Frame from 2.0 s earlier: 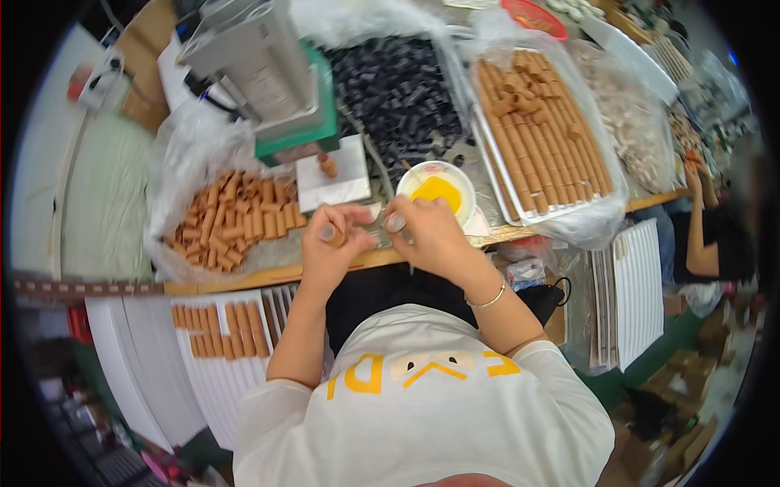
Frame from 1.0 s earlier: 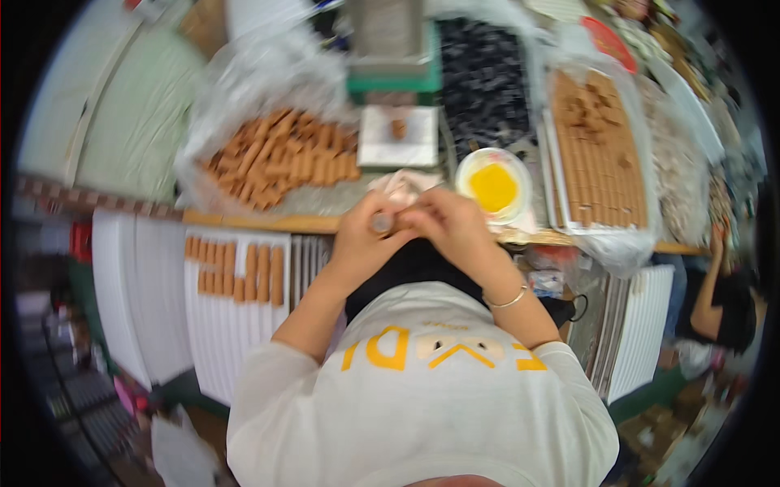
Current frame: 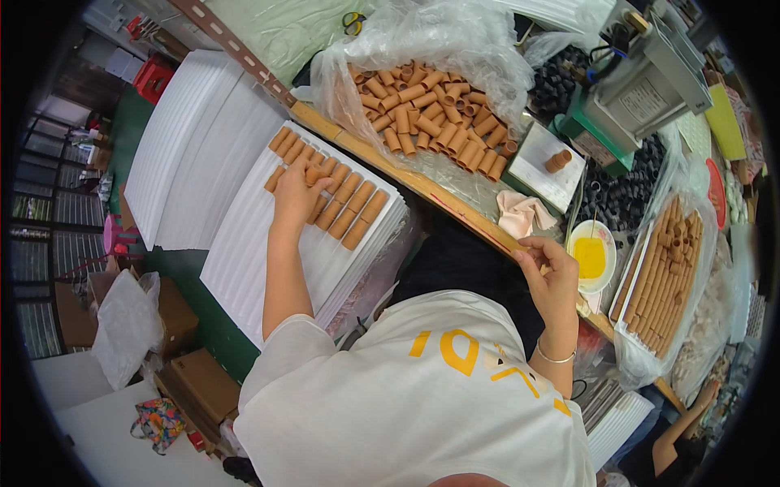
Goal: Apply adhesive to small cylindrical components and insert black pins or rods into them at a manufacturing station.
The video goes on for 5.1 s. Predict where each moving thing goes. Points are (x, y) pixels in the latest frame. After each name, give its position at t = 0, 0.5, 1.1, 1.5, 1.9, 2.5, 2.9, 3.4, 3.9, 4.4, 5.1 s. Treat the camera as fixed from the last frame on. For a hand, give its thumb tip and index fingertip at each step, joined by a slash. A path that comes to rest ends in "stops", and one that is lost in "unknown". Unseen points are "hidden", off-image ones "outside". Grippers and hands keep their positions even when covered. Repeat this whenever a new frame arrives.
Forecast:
brown tube assembly: (313, 177) (289, 170) (268, 165) (275, 165) stops
brown tube: hidden hidden hidden hidden hidden hidden (449, 154) (565, 236) (566, 228) (559, 216) (547, 213)
black plastic insert: hidden hidden hidden hidden hidden (634, 235) (610, 269) (603, 259) (578, 235) (574, 223) (564, 221)
short brown tube cap: hidden hidden hidden hidden hidden hidden hidden hidden (670, 252) (638, 234) (591, 225)
left hand: (330, 180)/(312, 175) (258, 162)/(246, 158) (265, 160)/(261, 163) (257, 161)/(260, 155) (237, 178)/(234, 170) (460, 157)/(456, 140) (451, 164)/(454, 149) (558, 245)/(569, 231) (563, 242)/(572, 225) (558, 225)/(563, 210) (545, 222)/(551, 211)
right hand: (516, 254)/(525, 245) (565, 254)/(568, 249) (623, 267)/(621, 265) (622, 264)/(620, 262) (631, 250)/(630, 250) (625, 233)/(633, 231) (607, 271)/(613, 274) (600, 272)/(607, 267) (660, 251)/(670, 244) (624, 238)/(630, 234) (570, 235)/(581, 223)

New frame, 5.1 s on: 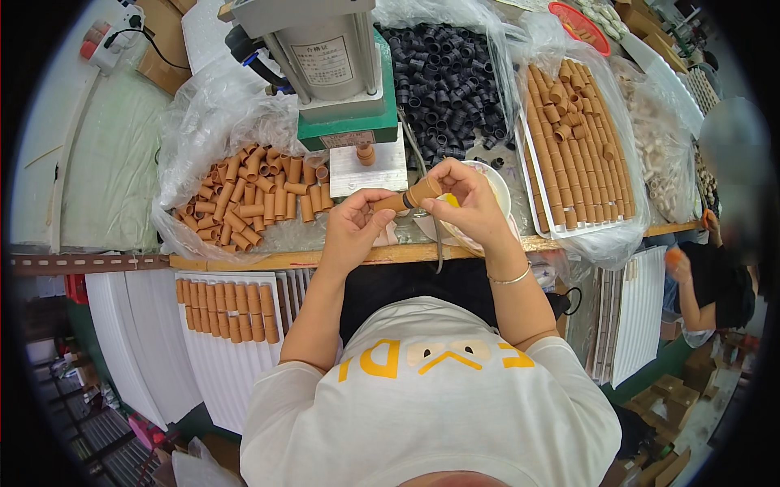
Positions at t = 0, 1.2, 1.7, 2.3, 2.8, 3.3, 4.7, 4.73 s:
brown tube assembly: (366, 153) (355, 209) (369, 223) (276, 215) (385, 221) (387, 204) (366, 197) (365, 207)
brown tube: (390, 203) (365, 155) stops
short brown tube cap: (424, 191) (364, 148) stops
brown tube: hidden hidden hidden (292, 206) (417, 207) (423, 190) (409, 188) (409, 197)
black plastic insert: hidden hidden hidden (504, 155) (473, 204) (465, 200) (424, 189) (423, 197)
left hand: (393, 214)/(394, 197) (361, 230)/(361, 198) (375, 230)/(367, 214) (294, 219)/(283, 218) (415, 222)/(397, 219) (422, 200)/(402, 200) (404, 191)/(377, 196) (405, 197)/(378, 201)
right hand: (420, 210)/(424, 189) (390, 179)/(399, 152) (409, 225)/(412, 210) (503, 163)/(502, 152) (475, 212)/(480, 207) (475, 206)/(478, 203) (436, 205)/(440, 184) (433, 211)/(437, 190)

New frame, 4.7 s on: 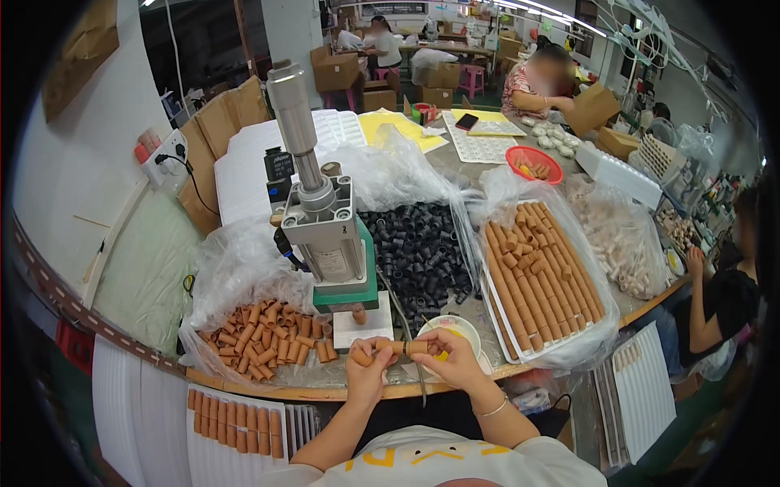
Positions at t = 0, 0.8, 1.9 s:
brown tube assembly: (361, 357) (346, 315) (376, 376)
brown tube: (360, 318) (358, 314) (395, 371)
short brown tube cap: (358, 313) (356, 305) (401, 365)
brown tube: (394, 347) (379, 317) (361, 321)
short brown tube cap: (418, 347) (386, 308) (359, 314)
left hand: (391, 349)/(371, 352) (365, 325)/(346, 307) (401, 381)/(384, 376)
right hand: (413, 356)/(415, 341) (381, 323)/(391, 312) (403, 366)/(403, 355)

